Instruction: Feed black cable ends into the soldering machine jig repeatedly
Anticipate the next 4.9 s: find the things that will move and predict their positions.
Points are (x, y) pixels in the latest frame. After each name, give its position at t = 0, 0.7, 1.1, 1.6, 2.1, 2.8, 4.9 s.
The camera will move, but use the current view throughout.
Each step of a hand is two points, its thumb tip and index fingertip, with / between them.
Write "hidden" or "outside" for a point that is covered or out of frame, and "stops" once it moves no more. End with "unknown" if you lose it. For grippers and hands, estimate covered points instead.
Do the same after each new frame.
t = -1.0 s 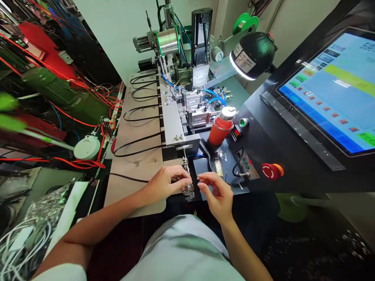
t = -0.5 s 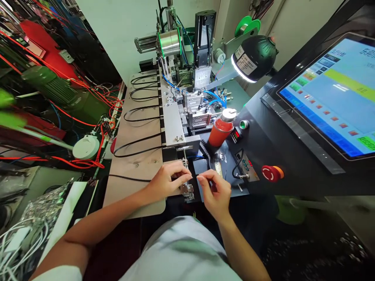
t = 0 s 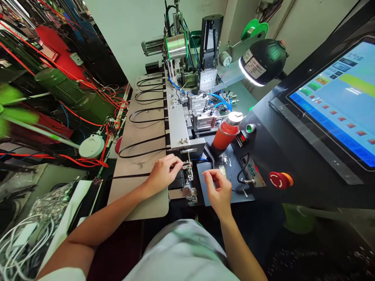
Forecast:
black cable: (131, 176) (133, 175) (133, 175) (132, 175) (132, 174) (132, 175) (148, 152)
left hand: (181, 163)/(181, 170) (183, 164)/(183, 168) (184, 164)/(183, 166) (181, 167)/(188, 165) (178, 166)/(180, 166) (179, 166)/(180, 166) (160, 165)/(165, 164)
right hand: (206, 173)/(203, 178) (201, 166)/(200, 174) (193, 160)/(195, 170) (198, 161)/(197, 171) (200, 168)/(194, 169) (200, 195)/(194, 192) (200, 195)/(193, 191)

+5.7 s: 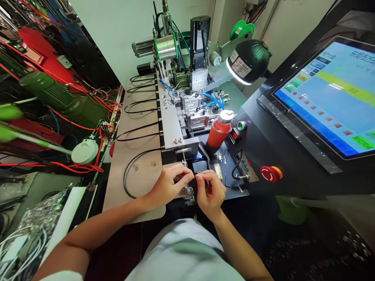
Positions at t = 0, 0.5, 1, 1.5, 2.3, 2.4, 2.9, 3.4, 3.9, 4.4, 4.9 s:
black cable: (125, 173) (118, 169) (118, 167) (113, 165) (114, 164) (114, 163) (119, 147) stops
left hand: (193, 175)/(192, 180) (180, 163)/(180, 169) (181, 163)/(181, 169) (180, 165)/(183, 164) (174, 167)/(174, 169) (174, 167)/(174, 169) (135, 158)/(138, 155) (58, 195)/(60, 194) (81, 196)/(84, 196) (85, 196)/(83, 195) (73, 162)/(79, 158)
right hand: (199, 177)/(197, 182) (203, 172)/(202, 178) (197, 166)/(196, 175) (188, 160)/(191, 169) (198, 166)/(190, 165) (208, 167)/(200, 165) (219, 191)/(215, 187) (197, 198)/(191, 192) (196, 198)/(190, 194) (202, 198)/(197, 194) (204, 193)/(199, 192)

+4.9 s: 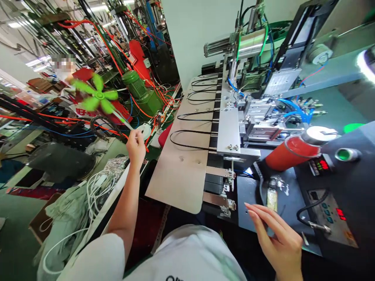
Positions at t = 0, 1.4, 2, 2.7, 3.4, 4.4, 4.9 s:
black cable: (138, 140) (174, 168) (175, 166) (178, 159) (176, 158) (172, 145) (181, 145)
left hand: (143, 136)/(146, 135) (228, 168)/(226, 175) (228, 169)/(226, 175) (225, 173)/(231, 175) (221, 170)/(218, 172) (144, 141)/(142, 145) unknown
right hand: (251, 213)/(245, 208) (258, 184)/(251, 191) (246, 175)/(242, 183) (239, 169)/(238, 180) (255, 194)/(246, 190) (266, 230)/(257, 230) (242, 211)/(237, 203)

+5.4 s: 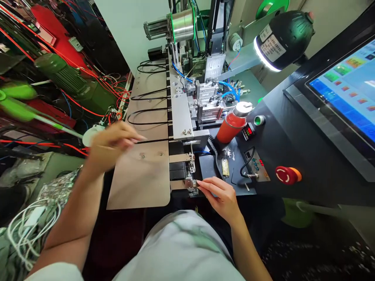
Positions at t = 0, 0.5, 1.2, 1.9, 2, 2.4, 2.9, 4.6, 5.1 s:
black cable: (146, 141) (128, 153) (125, 156) (125, 154) (125, 154) (126, 154) (125, 153) (118, 157) (126, 134)
left hand: (132, 139)/(148, 137) (195, 171)/(195, 173) (188, 153)/(187, 162) (187, 154)/(186, 161) (188, 154)/(187, 161) (187, 154)/(187, 161) (188, 155)/(187, 160) (182, 162)/(185, 162) (93, 175)/(93, 177)
right hand: (202, 187)/(196, 184) (204, 173)/(202, 178) (211, 165)/(208, 172) (205, 160)/(203, 169) (202, 158)/(201, 166) (206, 159)/(204, 167) (197, 152)/(199, 161) (227, 171)/(224, 162) unknown

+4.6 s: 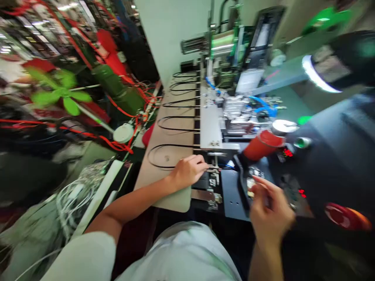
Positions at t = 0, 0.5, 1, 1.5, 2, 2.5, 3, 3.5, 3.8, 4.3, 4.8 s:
black cable: (149, 155) (158, 135) stops
black cable: hidden hidden hidden (176, 145) (170, 161) (166, 172) (159, 168) (161, 167) (161, 166) (164, 158) (162, 159)
left hand: (206, 170)/(209, 171) (123, 166)/(122, 167) (123, 165)/(122, 169) (178, 144)/(177, 148) (224, 180)/(220, 184) (229, 173)/(224, 177) (212, 161)/(210, 170) (213, 163)/(210, 170) (214, 163)/(212, 170) (210, 169)/(216, 168) (208, 165)/(206, 167)

